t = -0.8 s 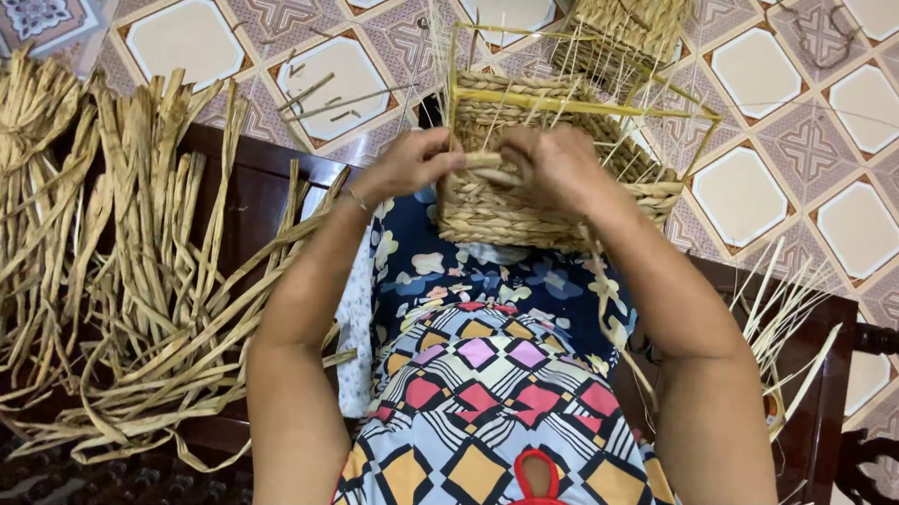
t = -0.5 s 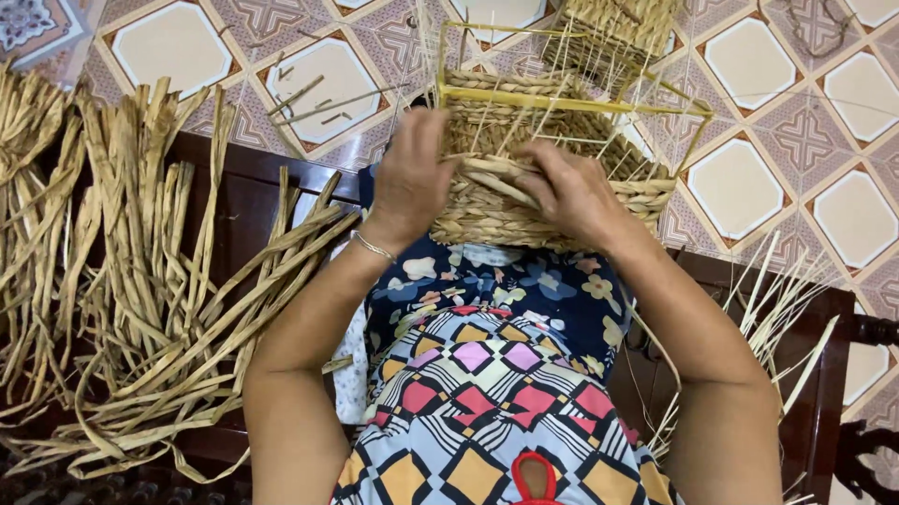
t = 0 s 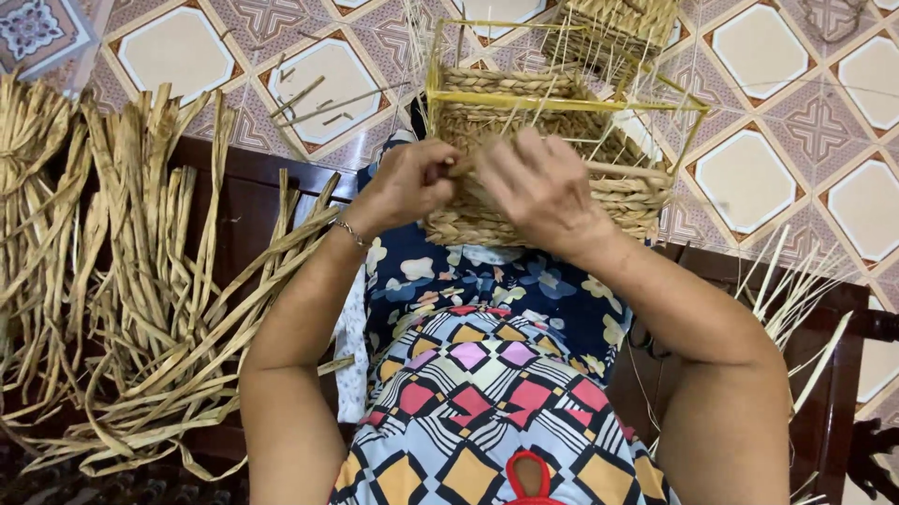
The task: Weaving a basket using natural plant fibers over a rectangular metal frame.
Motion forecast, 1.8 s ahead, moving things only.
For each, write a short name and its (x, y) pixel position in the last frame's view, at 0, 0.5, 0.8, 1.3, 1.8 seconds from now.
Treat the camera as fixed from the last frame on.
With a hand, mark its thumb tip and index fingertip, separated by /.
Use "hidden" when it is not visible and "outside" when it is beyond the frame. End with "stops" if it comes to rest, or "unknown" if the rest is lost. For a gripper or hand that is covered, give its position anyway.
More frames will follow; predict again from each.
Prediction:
short dried fiber weaving strand: (492, 201) (505, 224) (510, 225) (497, 232) (502, 218)
left hand: (449, 184)/(457, 166) (466, 171)/(460, 146) (465, 185)/(461, 162) (451, 192)/(443, 190) (455, 159)/(460, 123)
right hand: (490, 173)/(482, 155) (512, 170)/(523, 181) (487, 168)/(503, 164) (471, 173)/(503, 174) (514, 178)/(524, 176)

